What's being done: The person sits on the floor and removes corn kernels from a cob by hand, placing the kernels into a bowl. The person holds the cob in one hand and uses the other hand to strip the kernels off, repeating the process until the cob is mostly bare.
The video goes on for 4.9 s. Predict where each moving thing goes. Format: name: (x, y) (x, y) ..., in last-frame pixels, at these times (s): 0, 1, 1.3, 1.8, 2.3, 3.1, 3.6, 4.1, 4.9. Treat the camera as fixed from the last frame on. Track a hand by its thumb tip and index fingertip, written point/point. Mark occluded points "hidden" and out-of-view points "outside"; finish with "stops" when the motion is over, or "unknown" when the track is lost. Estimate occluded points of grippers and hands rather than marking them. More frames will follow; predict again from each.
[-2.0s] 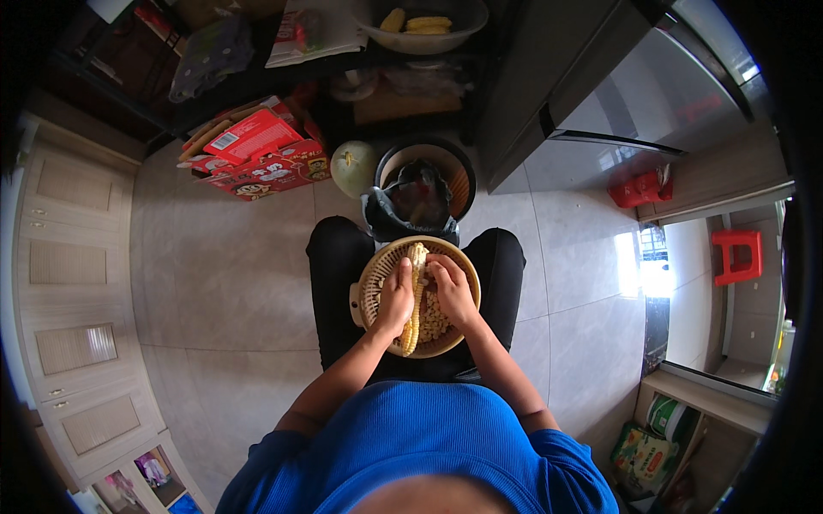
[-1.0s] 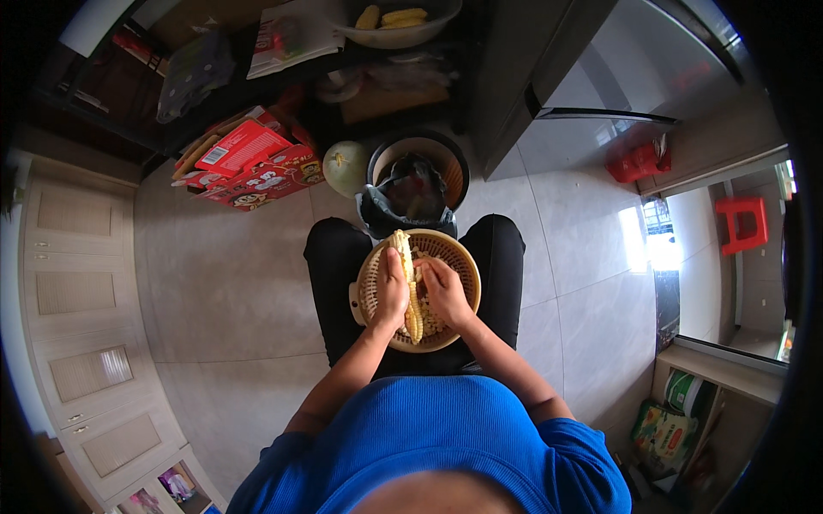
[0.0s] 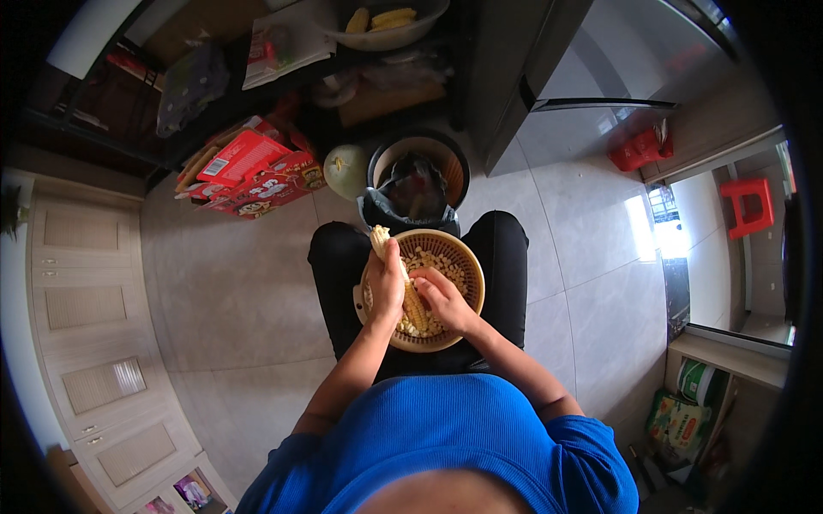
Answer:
pale, mostly stripped corn cob: (403, 281) (393, 274) (397, 274) (398, 271) (388, 266) (380, 261) (376, 262) (402, 266) (419, 272)
left hand: (389, 240)/(397, 246) (384, 235)/(391, 244) (384, 231)/(393, 243) (388, 228)/(395, 242) (374, 225)/(380, 237) (352, 225)/(362, 235) (348, 227)/(359, 236) (383, 238)/(391, 238) (406, 249)/(414, 246)
right hand: (416, 281)/(409, 280) (407, 290)/(407, 287) (413, 283)/(405, 285) (417, 279)/(408, 282) (413, 283)/(408, 285) (418, 279)/(412, 279) (419, 275)/(417, 282) (436, 306)/(433, 296) (418, 254)/(415, 252)

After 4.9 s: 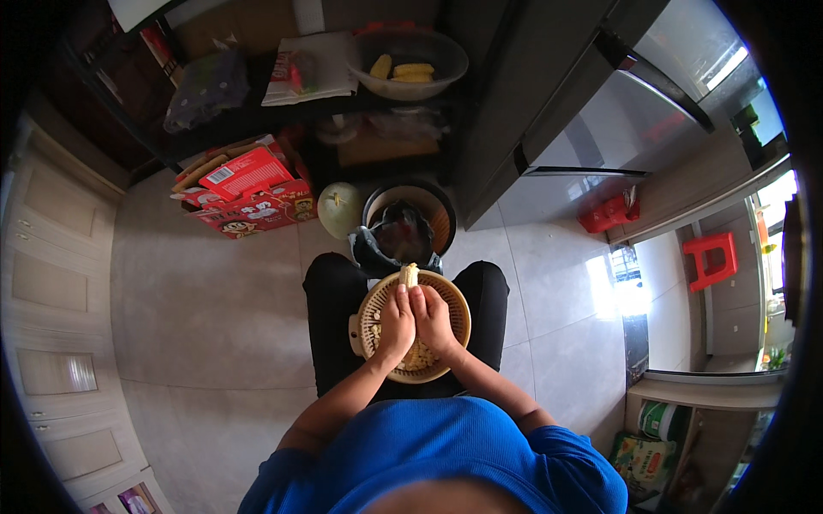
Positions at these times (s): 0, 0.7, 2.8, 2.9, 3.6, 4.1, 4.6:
pale, mostly stripped corn cob: (410, 308) (409, 316) (407, 318) (406, 316) (396, 299) (397, 307) (401, 310)
left hand: (402, 286)/(406, 285) (401, 291)/(401, 290) (405, 278)/(400, 282) (402, 275)/(398, 280) (394, 260)/(390, 269) (396, 266)/(392, 275) (402, 269)/(399, 275)
right hand: (412, 291)/(408, 291) (421, 295)/(417, 297) (423, 323)/(421, 316) (423, 326)/(418, 318) (412, 316)/(405, 313) (417, 307)/(406, 313) (414, 309)/(410, 313)

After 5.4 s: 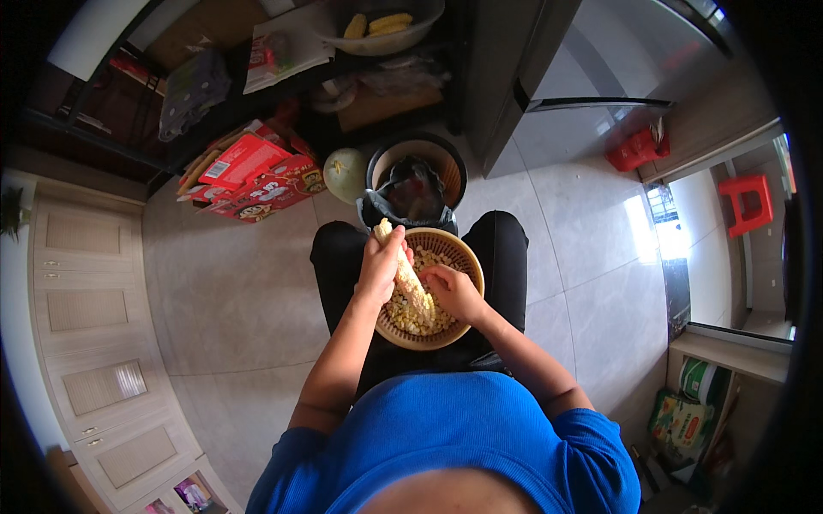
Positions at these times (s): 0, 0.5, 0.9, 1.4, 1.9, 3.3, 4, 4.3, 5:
pale, mostly stripped corn cob: (404, 271) (403, 274) (405, 275) (409, 268) (422, 266) (413, 282) (406, 298) (397, 260) (393, 265)
left hand: (401, 228)/(399, 236) (405, 231)/(400, 243) (406, 234)/(401, 244) (382, 263)/(374, 262) (412, 297)/(403, 281) (415, 293)/(411, 280) (391, 308)/(392, 297) (347, 228)/(354, 218) (385, 231)/(386, 241)
right hand: (428, 274)/(427, 274) (413, 287)/(416, 277) (415, 292)/(416, 281) (422, 284)/(412, 282) (423, 287)/(420, 282) (441, 289)/(433, 279) (424, 287)/(418, 281) (427, 275)/(421, 274) (424, 272)/(412, 279)

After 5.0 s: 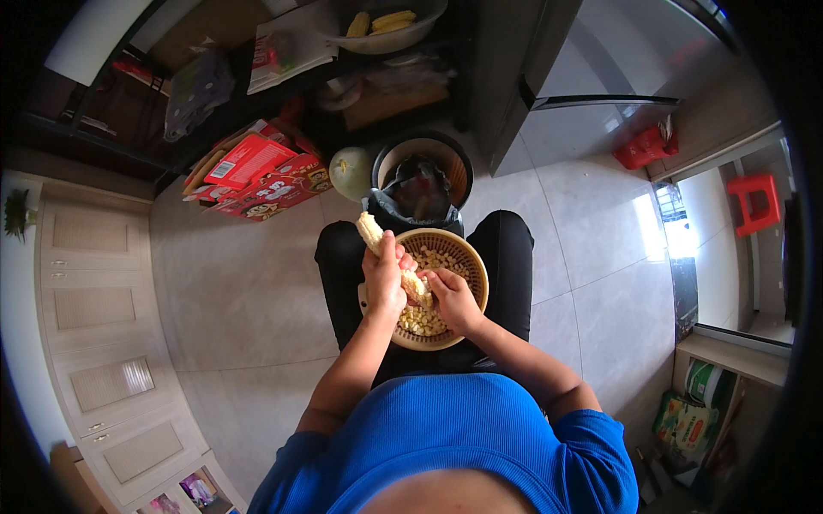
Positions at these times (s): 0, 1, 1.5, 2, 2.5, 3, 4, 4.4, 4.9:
pale, mostly stripped corn cob: (396, 265) (378, 258) (390, 259) (391, 261) (369, 259) (401, 176) (414, 198) stops
left hand: (388, 231)/(389, 241) (361, 229)/(365, 240) (390, 231)/(388, 242) (389, 230)/(389, 244) (361, 227)/(362, 237) (408, 163)/(403, 163) (427, 232)/(425, 222) (404, 244)/(418, 236) (401, 150)/(406, 146)
right hand: (428, 272)/(416, 278) (427, 274)/(420, 278) (418, 289)/(417, 280) (421, 286)/(418, 278) (430, 294)/(424, 287) (466, 209)/(460, 203) (424, 319)/(411, 294) (444, 287)/(431, 276) (454, 330)/(445, 324)

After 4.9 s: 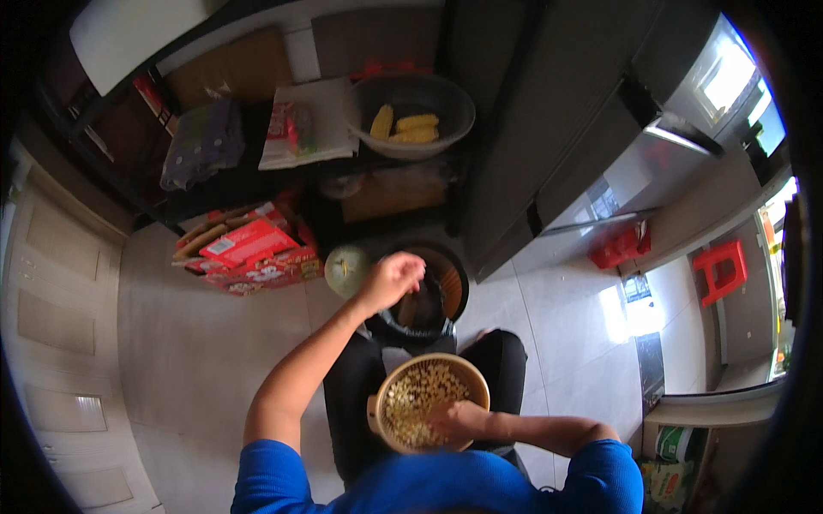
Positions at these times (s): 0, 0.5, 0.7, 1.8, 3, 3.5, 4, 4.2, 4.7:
full yellow corn cob: (415, 135) (414, 139) (414, 145) (420, 316) (414, 366) (417, 392) (412, 394) stops
left hand: (418, 270)/(422, 266) (406, 144)/(404, 132) (411, 157)/(407, 138) (409, 303)/(444, 312) (416, 383)/(405, 352) (406, 379)/(407, 360) (413, 393)/(404, 377) stops
right hand: (443, 431)/(434, 425) (418, 423)/(423, 424) (418, 418)/(424, 422) (415, 450)/(410, 443) (444, 371)/(437, 348) (437, 391)/(434, 381) (424, 394)/(421, 386) stops

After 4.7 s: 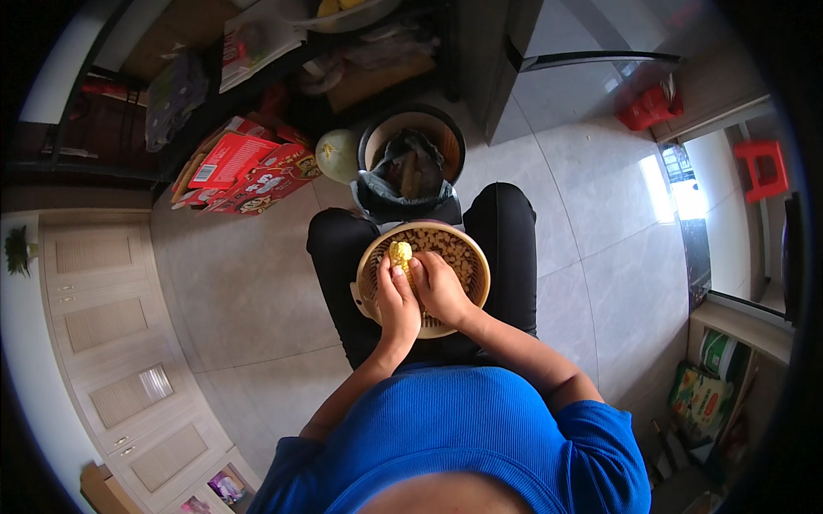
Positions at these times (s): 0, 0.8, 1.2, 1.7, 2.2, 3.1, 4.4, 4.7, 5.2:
full yellow corn cob: (403, 269) (405, 281) (405, 279) (405, 284) (405, 287) (407, 293) (402, 298) (400, 296) (384, 282)
left hand: (401, 269)/(391, 252) (385, 266)/(393, 253) (393, 267)/(392, 250) (383, 268)/(403, 260) (387, 266)/(407, 262) (395, 271)/(408, 271) (392, 271)/(409, 273) (391, 268)/(413, 272) (366, 259)/(399, 266)
right hand: (413, 264)/(413, 259) (415, 264)/(416, 255) (420, 260)/(416, 258) (427, 264)/(422, 262) (419, 284)/(415, 275) (419, 289)/(416, 279) (417, 289)/(413, 278) (413, 291)/(409, 278) (432, 291)/(428, 282)

